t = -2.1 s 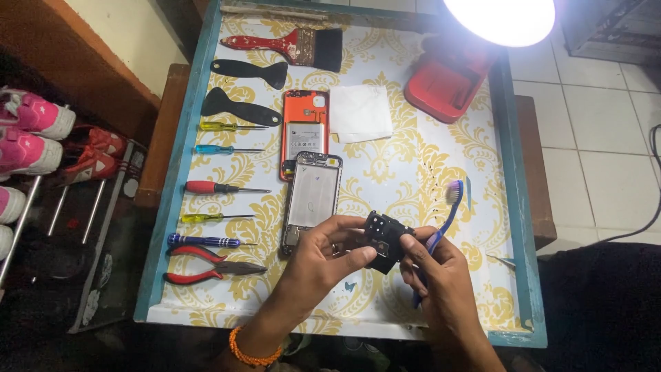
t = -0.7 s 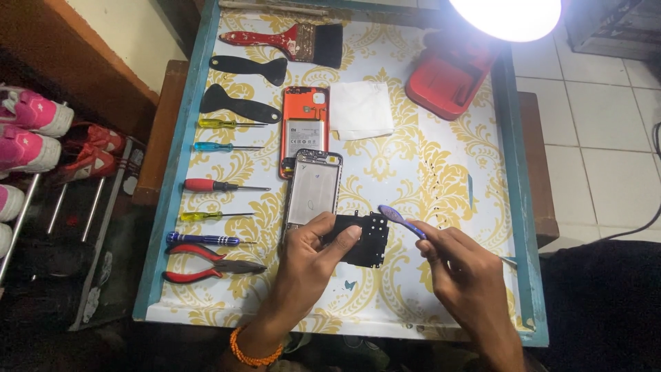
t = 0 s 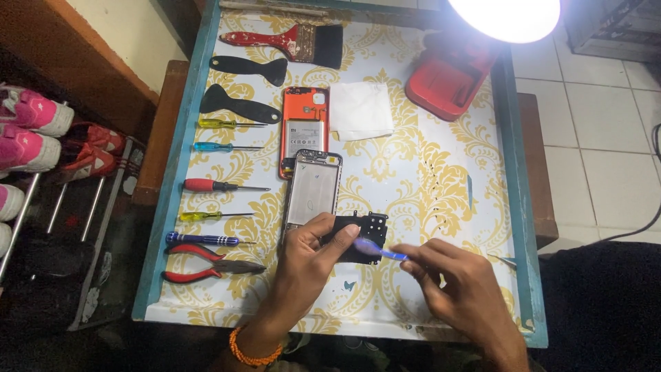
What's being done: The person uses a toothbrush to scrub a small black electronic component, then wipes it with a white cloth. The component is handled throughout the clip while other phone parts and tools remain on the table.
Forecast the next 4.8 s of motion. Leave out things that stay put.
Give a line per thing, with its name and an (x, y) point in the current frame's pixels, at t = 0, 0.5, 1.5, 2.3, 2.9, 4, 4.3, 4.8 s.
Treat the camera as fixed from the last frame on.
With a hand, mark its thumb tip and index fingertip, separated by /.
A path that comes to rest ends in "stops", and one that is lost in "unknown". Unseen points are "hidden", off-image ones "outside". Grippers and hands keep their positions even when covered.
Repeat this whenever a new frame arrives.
small black phone component: (359, 239) (361, 240) (366, 242) (384, 251) (347, 218) (344, 211) (344, 212) (353, 216)
blue toothbrush: (404, 257) (409, 249) (431, 236) (441, 336) (425, 245) (390, 246) stops
left hand: (356, 227)/(326, 253) (355, 228)/(317, 252) (361, 230)/(333, 255) (380, 286)/(372, 205) (328, 232)/(351, 201) (324, 231)/(350, 196) (323, 230)/(355, 197) (334, 234)/(360, 196)
right hand: (403, 267)/(391, 251) (408, 258)/(399, 243) (394, 251)/(394, 247) (404, 274)/(407, 270) (417, 259)/(396, 265) (389, 260)/(377, 260) (386, 262)/(375, 262) (384, 262)/(373, 260)

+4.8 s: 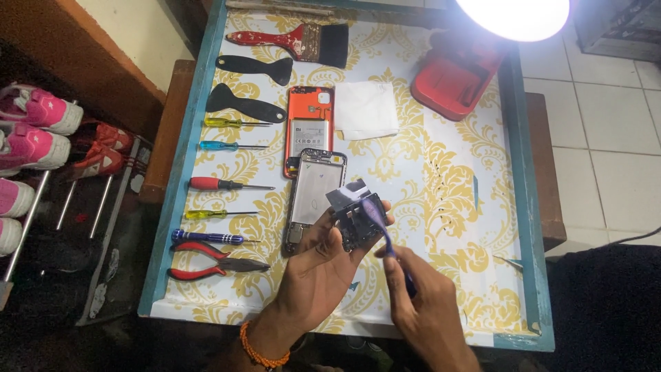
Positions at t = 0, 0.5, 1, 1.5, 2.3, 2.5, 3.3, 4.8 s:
small black phone component: (357, 216) (360, 214) (355, 212) (340, 206) (341, 208) (334, 205) (346, 209) (364, 219)
blue toothbrush: (390, 248) (386, 248) (389, 248) (370, 264) (394, 243) (381, 253) (397, 241) (402, 241)
left hand: (339, 234)/(365, 196) (341, 234)/(368, 200) (336, 234)/(362, 200) (319, 226)/(350, 194) (322, 229)/(340, 195) (313, 225)/(344, 189) (330, 234)/(340, 192) (342, 239)/(363, 193)
right hand: (388, 263)/(377, 261) (386, 265)/(377, 258) (388, 264)/(377, 258) (372, 281)/(359, 278) (391, 258)/(380, 253) (381, 269)/(370, 263) (396, 256)/(381, 252) (400, 258)/(387, 254)

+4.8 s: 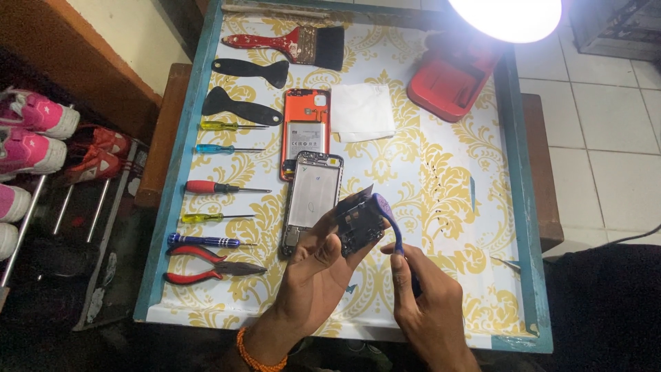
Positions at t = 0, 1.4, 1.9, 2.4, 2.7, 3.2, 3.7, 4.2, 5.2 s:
small black phone component: (359, 221) (384, 263) (385, 241) (390, 252) (386, 257) (382, 253) (380, 269) (350, 236) (347, 231)
blue toothbrush: (399, 243) (428, 231) (433, 228) (442, 225) (435, 227) (437, 231) (424, 239) (405, 243) (396, 247)
left hand: (337, 242)/(359, 195) (367, 247)/(394, 261) (376, 254)/(376, 246) (378, 262)/(375, 259) (378, 263)/(376, 260) (372, 251)/(375, 239) (360, 275)/(376, 240) (321, 229)/(358, 198) (319, 233)/(350, 195)
right hand: (396, 261)/(384, 256) (402, 258)/(404, 250) (407, 249)/(413, 259) (420, 239)/(417, 251) (405, 251)/(403, 244) (407, 249)/(412, 255) (400, 264)/(389, 261) (405, 262)/(407, 241) (395, 266)/(396, 253)

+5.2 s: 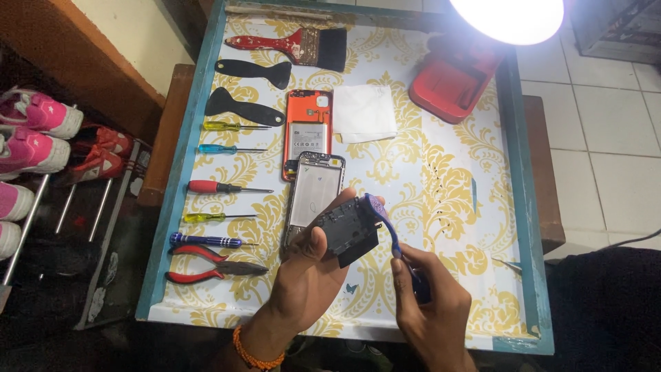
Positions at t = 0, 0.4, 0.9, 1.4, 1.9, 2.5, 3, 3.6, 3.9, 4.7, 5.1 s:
small black phone component: (348, 230) (345, 229) (346, 227) (348, 230) (343, 228) (345, 230) (343, 227) (342, 226) (342, 226) (375, 251) (383, 252)
blue toothbrush: (397, 247) (396, 247) (380, 258) (398, 246) (408, 246) (399, 246) (392, 248) (375, 265) (379, 259) (418, 238) (430, 231)
left hand: (320, 232)/(351, 194) (318, 231)/(350, 192) (318, 229)/(350, 193) (323, 230)/(354, 195) (313, 229)/(347, 191) (317, 229)/(349, 196) (315, 229)/(336, 192) (311, 231)/(332, 200) (311, 230)/(332, 198) (397, 273)/(383, 216) (375, 249)/(379, 214)
right hand: (396, 265)/(397, 253) (397, 264)/(398, 249) (381, 276)/(381, 262) (397, 263)/(399, 248) (406, 265)/(411, 250) (399, 265)/(402, 249) (393, 267)/(395, 252) (377, 280)/(374, 263) (380, 276)/(382, 261) (401, 266)/(395, 250) (407, 259)/(405, 250)

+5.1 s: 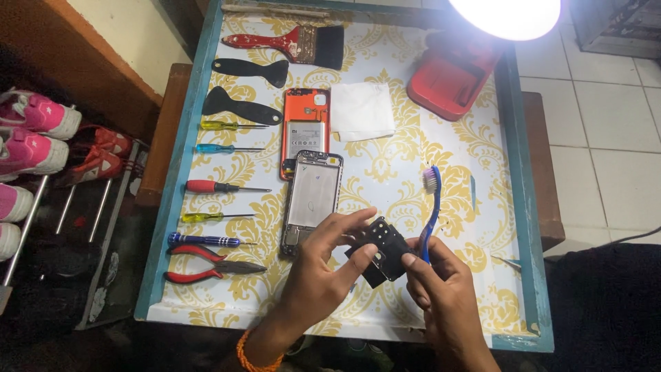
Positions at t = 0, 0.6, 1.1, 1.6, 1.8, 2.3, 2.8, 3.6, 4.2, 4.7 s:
small black phone component: (380, 251) (376, 248) (363, 244) (361, 243) (353, 232) (350, 220) (359, 234) (350, 239) (377, 246) (360, 223)
blue toothbrush: (428, 229) (439, 234) (398, 245) (395, 247) (401, 247) (379, 263) (396, 241) (417, 238) (443, 227) (435, 233)
left hand: (372, 248)/(375, 213) (361, 239)/(365, 229) (351, 230)/(352, 218) (349, 230)/(352, 217) (337, 223)/(338, 212) (330, 220)/(329, 207) (347, 227)/(347, 211) (346, 228)/(353, 216) (382, 265)/(366, 224) (365, 238)/(368, 229)
right hand: (404, 257)/(403, 248) (435, 249)/(423, 266) (400, 261)/(397, 234) (398, 265)/(395, 238) (405, 263)/(401, 238) (385, 275)/(376, 253) (399, 257)/(397, 233) (416, 255)/(413, 234) (410, 248)/(412, 247) (422, 248)/(400, 255)

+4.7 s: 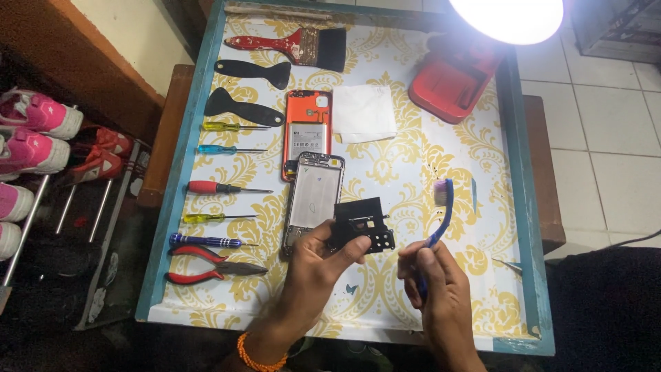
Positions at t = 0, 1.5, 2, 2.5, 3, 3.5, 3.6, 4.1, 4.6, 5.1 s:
small black phone component: (362, 225) (342, 210) (324, 200) (331, 204) (323, 201) (344, 212) (345, 214) (362, 221) (387, 244) (359, 221)
blue toothbrush: (437, 236) (396, 243) (404, 249) (398, 249) (394, 251) (426, 230) (443, 227) (420, 238) (442, 230) (415, 246)
left hand: (367, 241)/(370, 231) (348, 223)/(352, 223) (327, 217)/(332, 205) (336, 220)/(340, 214) (329, 215)/(331, 203) (348, 226)/(353, 218) (350, 229)/(356, 219) (345, 230)/(352, 240) (372, 250)/(375, 246) (341, 221)/(327, 251)
right hand: (423, 251)/(402, 257) (394, 258)/(384, 244) (406, 265)/(394, 256) (399, 264)/(390, 250) (396, 265)/(390, 251) (425, 249)/(411, 240) (439, 247)/(420, 242) (427, 251)/(405, 248) (408, 253)/(417, 258) (426, 258)/(402, 270)

